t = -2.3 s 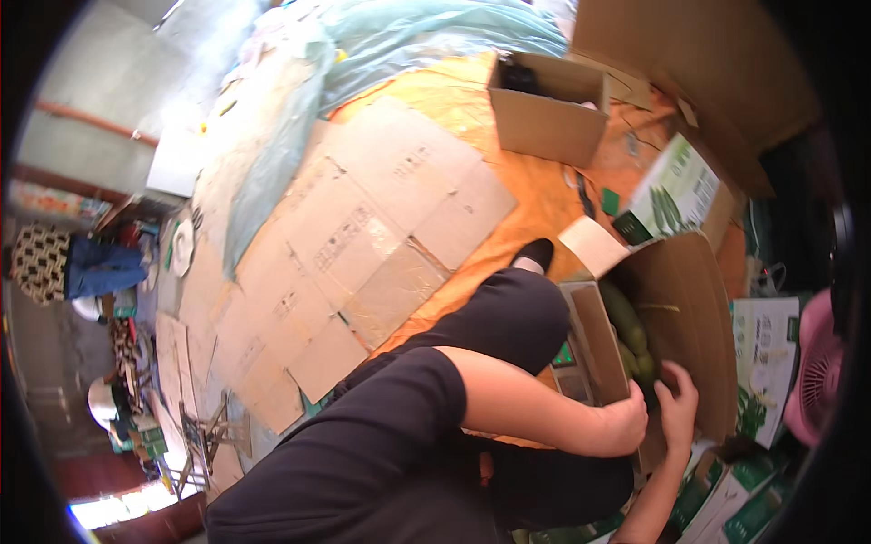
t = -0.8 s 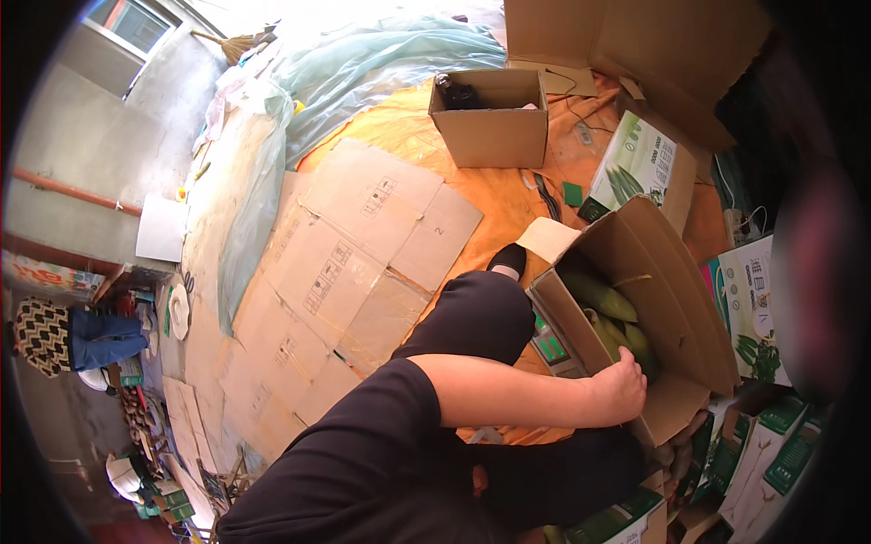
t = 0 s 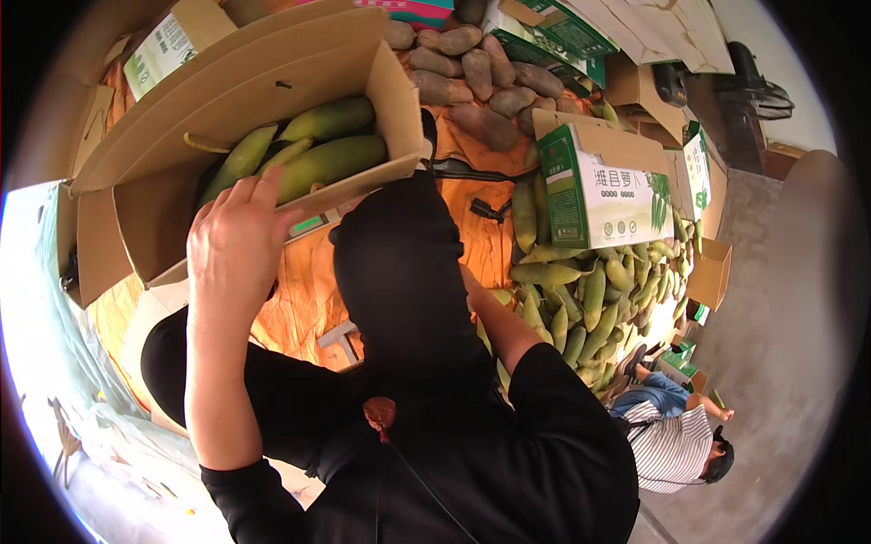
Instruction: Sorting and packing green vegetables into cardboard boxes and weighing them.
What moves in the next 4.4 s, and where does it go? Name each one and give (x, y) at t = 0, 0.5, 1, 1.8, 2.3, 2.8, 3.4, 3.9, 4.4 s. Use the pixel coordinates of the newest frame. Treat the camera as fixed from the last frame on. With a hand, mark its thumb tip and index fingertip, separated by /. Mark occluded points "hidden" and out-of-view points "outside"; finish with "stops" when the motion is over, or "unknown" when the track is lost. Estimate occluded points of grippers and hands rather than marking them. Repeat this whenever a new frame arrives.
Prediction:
green radish with pale tip: hidden (542, 274) (545, 271) (545, 207) (239, 177) stops
left hand: (290, 216)/(272, 172) (257, 199)/(247, 165) (246, 185)/(233, 159) (149, 173)/(149, 163) (148, 171)/(147, 162) (153, 174)/(156, 170) (165, 160)/(166, 152) (209, 144)/(206, 138) (217, 145)/(208, 149)
right hand: (436, 272)/(433, 272) (557, 266)/(562, 270) (567, 260)/(570, 261) (592, 217)/(600, 194) (457, 98)/(453, 74) (473, 242)/(469, 232) (482, 226)/(476, 220) (488, 88)/(476, 75) (428, 41)/(442, 38)

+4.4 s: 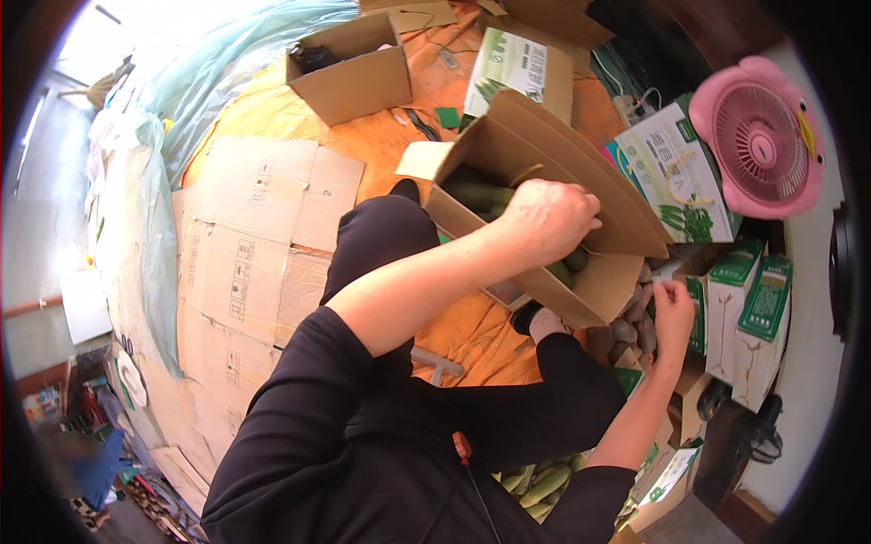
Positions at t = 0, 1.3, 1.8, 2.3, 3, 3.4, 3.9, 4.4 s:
cardboard produce box with open lid: (538, 211) (564, 236) (546, 218) (542, 211) (308, 204) (240, 346) (260, 362) (264, 347)
green radish with pale tip: (551, 233) (551, 233) (551, 233) (523, 220) (284, 198) (243, 333) hidden hidden
left hand: (591, 226)/(580, 216) (596, 189)/(579, 177) (470, 172)/(441, 163) (447, 164)/(431, 165) (221, 247)/(221, 245) (182, 369)/(181, 370) (189, 333)/(186, 332) (181, 242)/(181, 234)
right hand: (658, 282)/(660, 285) (620, 274)/(623, 289) (617, 277)/(620, 289) (624, 277)/(623, 278) (413, 168)/(441, 169) (295, 323)/(311, 315) (290, 237)/(300, 237) (651, 277)/(650, 272)

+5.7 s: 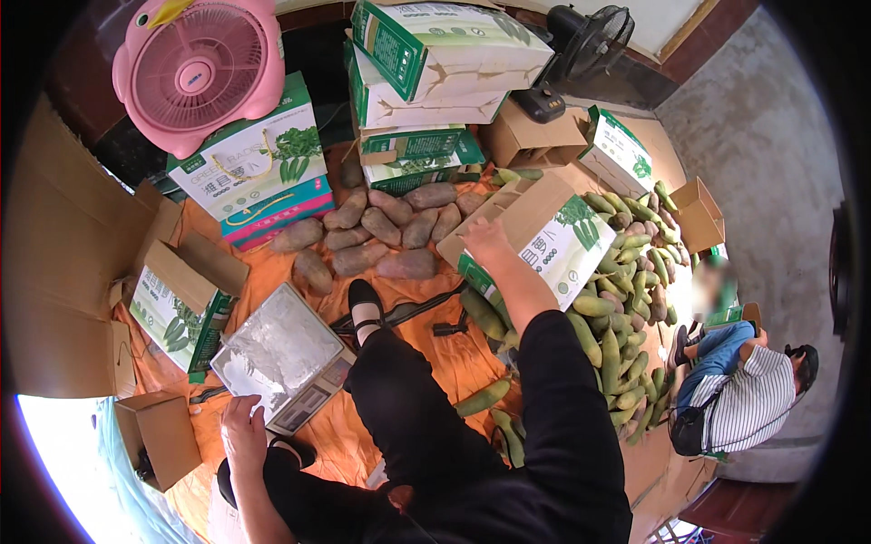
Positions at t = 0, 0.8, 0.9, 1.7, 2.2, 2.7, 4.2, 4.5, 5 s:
cardboard produce box with green tab: (533, 248) (539, 268) (526, 268) (227, 345) (226, 381) (257, 355) (241, 370) (235, 376) (249, 369)
dark green radish: hidden hidden hidden hidden hidden hidden (508, 299) (332, 290) (291, 333)
left hand: (258, 412)/(256, 401) (267, 412)/(265, 403) (266, 414)/(264, 406) (205, 418)/(176, 405) (242, 411)/(224, 397) (254, 411)/(240, 388) (258, 415)/(260, 404) stops
right hand: (478, 246)/(472, 241) (514, 305)/(509, 305) (494, 304)/(487, 301) (222, 402)/(227, 397) (321, 323)/(317, 308) (462, 397)/(462, 396) (501, 338)/(508, 297) (315, 374)/(279, 319) (266, 370)/(263, 363)

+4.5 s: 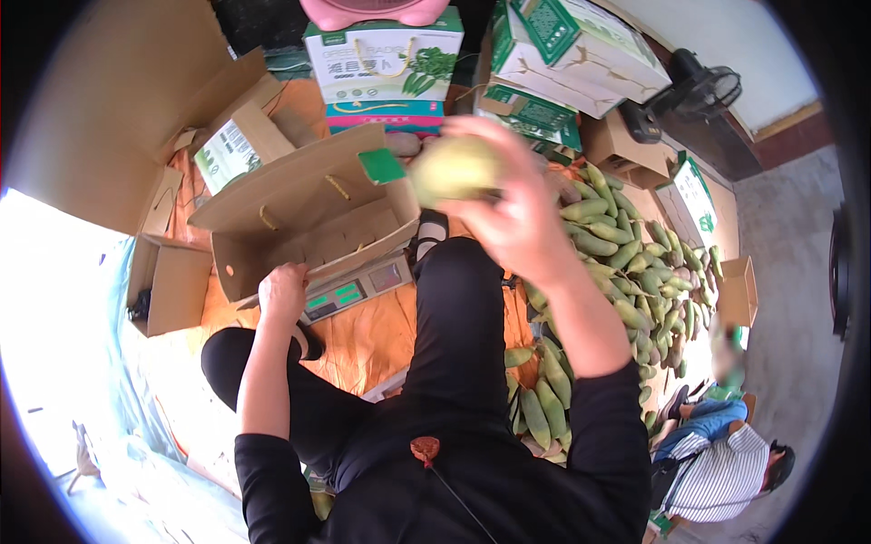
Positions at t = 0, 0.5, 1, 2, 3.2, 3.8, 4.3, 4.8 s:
dark green radish: (456, 170) (358, 223) (349, 227) stops
tapered green radish: hidden hidden hidden (550, 354) (353, 176) hidden hidden (358, 253)
left hand: (302, 281)/(305, 274) (303, 280)/(301, 271) (298, 279)/(293, 265) (305, 281)/(305, 272) (313, 277)/(318, 271) (336, 260)/(336, 266) (336, 266)/(335, 271) (306, 276)/(308, 270)
right hand: (443, 208)/(455, 134) (328, 239)/(328, 233) (451, 191)/(448, 162) (540, 386)/(551, 364) (370, 182)/(356, 140) (367, 237)/(353, 223) (354, 246)/(347, 238) (486, 148)/(476, 134)

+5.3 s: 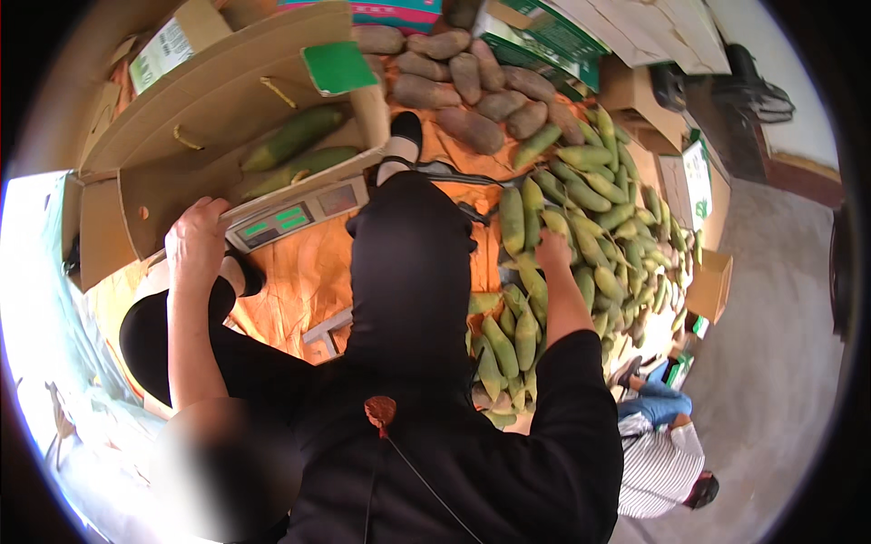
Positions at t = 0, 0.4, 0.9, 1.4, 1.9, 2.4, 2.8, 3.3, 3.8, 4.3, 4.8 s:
green radish with long root: hidden hidden (541, 268) (549, 179) (253, 133) (237, 159) (246, 150) (241, 152) stops
thick green radish: (512, 219) (512, 219) (512, 219) (512, 219) (512, 219) (512, 219) (512, 219) (512, 219) (512, 219) (501, 214) (495, 188)
left hand: (225, 221)/(226, 212) (229, 230)/(232, 218) (233, 232)/(240, 222) (290, 253)/(294, 228) (326, 272)/(325, 263) (308, 262)/(311, 229) (295, 254)/(300, 220) (286, 247)/(300, 206) (306, 244)/(319, 221) (329, 269)/(339, 253) (337, 277)/(340, 260)
right hand: (544, 244)/(546, 237) (545, 269)/(543, 259) (542, 279)/(541, 264) (546, 205)/(562, 172) (272, 163)/(235, 109) (253, 158)/(257, 131) (269, 166)/(279, 149) (196, 175)/(185, 152) (516, 175)/(526, 170) (496, 231)/(518, 211) (503, 216)/(520, 200)

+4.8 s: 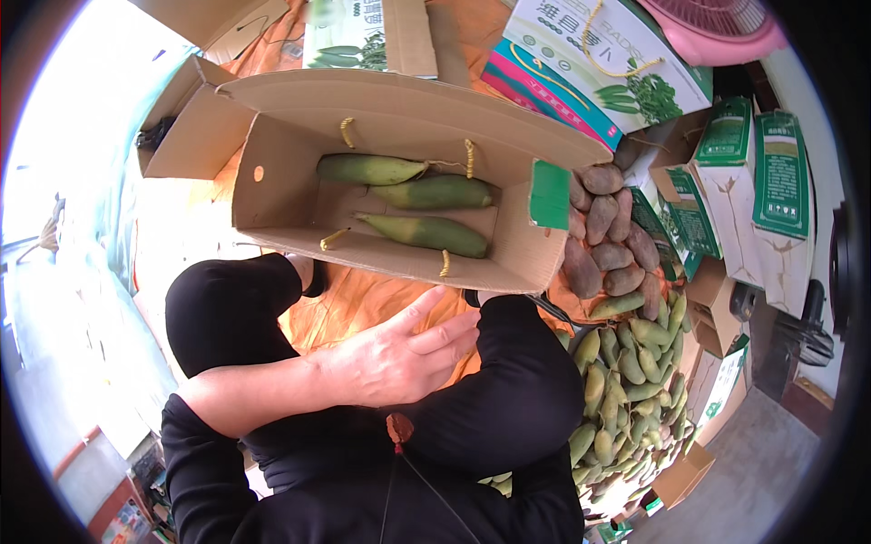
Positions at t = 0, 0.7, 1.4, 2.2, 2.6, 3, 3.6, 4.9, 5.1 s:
thick green radish: (574, 336) (652, 293) (351, 202) (365, 206) stops
short pale green radish: hidden hidden hidden hidden (594, 444) (594, 444) (585, 431) (440, 212) (448, 243)
left hand: (430, 371)/(441, 358) (424, 358)/(443, 338) (426, 352)/(440, 325) (417, 336)/(430, 322) (420, 320)/(431, 310) (430, 315)/(441, 311) (425, 361)/(444, 349) (414, 375)/(425, 362) (411, 373)/(422, 361)
right hand: (554, 345)/(575, 338) (625, 335)/(671, 267) (366, 229)/(373, 187) (644, 280)/(649, 257) (558, 379)/(565, 375) (581, 428)/(596, 425) (575, 431)/(593, 431) (486, 240)/(506, 196) (544, 256)/(559, 223)

